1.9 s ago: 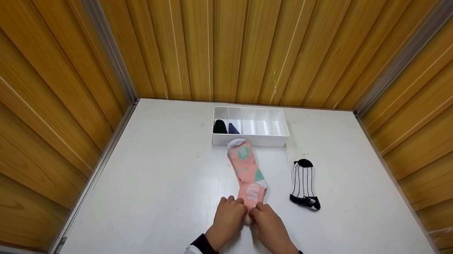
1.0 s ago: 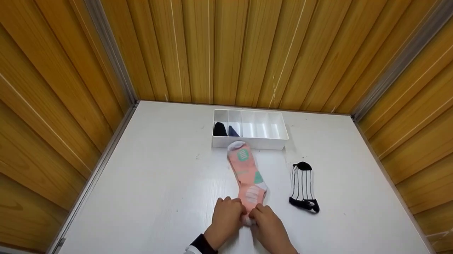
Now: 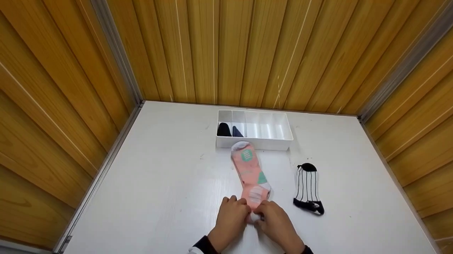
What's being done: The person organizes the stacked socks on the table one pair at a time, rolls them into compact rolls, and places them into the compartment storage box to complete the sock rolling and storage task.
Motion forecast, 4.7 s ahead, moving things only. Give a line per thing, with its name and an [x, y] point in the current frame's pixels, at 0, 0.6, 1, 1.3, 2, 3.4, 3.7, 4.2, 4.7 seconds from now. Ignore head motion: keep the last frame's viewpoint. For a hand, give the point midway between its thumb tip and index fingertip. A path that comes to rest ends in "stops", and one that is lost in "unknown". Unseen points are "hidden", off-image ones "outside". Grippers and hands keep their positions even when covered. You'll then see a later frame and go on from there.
left hand: [250, 217] [250, 214] [250, 211] [250, 211] [250, 208] [254, 202] [256, 201] [252, 202] [251, 202]
right hand: [259, 222] [260, 218] [261, 218] [261, 215] [261, 214] [263, 209] stops

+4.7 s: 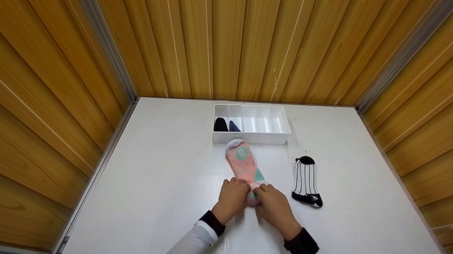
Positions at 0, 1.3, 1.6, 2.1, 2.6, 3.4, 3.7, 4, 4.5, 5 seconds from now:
left hand: [249, 197] [247, 195] [249, 195] [250, 191] [248, 191] [247, 189] [247, 189] [250, 184] [250, 184] [251, 188]
right hand: [261, 202] [254, 199] [255, 197] [258, 195] [257, 196] [256, 192] stops

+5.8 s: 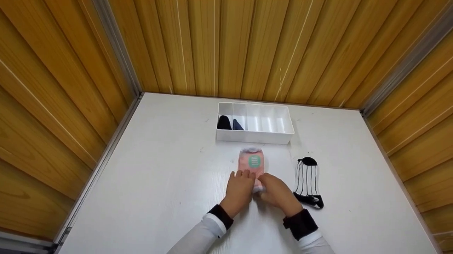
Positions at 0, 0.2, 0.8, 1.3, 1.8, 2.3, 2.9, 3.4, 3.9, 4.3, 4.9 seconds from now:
left hand: [255, 185] [252, 183] [253, 183] [252, 182] [252, 182] [254, 182] [254, 182] [255, 179] [253, 177] stops
right hand: [263, 190] [262, 191] [261, 187] [258, 184] [261, 185] [261, 185] [259, 182] [262, 181] [255, 182] [256, 180] [259, 176]

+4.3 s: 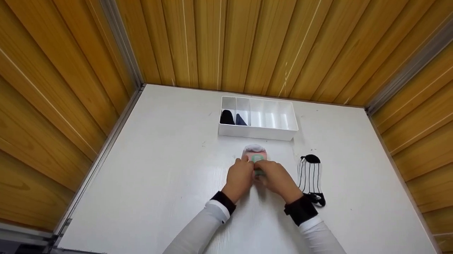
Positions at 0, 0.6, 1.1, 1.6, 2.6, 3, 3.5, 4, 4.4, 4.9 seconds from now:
pink socks with green patches: [256, 159] [256, 159] [256, 160] [256, 169] [259, 173] [263, 175] [259, 172] [259, 177] [259, 178] [255, 177]
left hand: [256, 173] [257, 171] [256, 171] [257, 177] [262, 182] [261, 182] [259, 179] [258, 181] [260, 180] [259, 177]

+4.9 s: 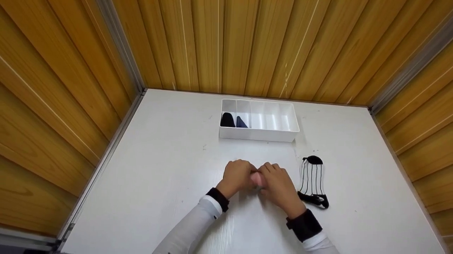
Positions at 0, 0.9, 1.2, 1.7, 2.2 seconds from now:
left hand: [260, 180] [256, 174] [248, 167] [232, 129] [232, 131]

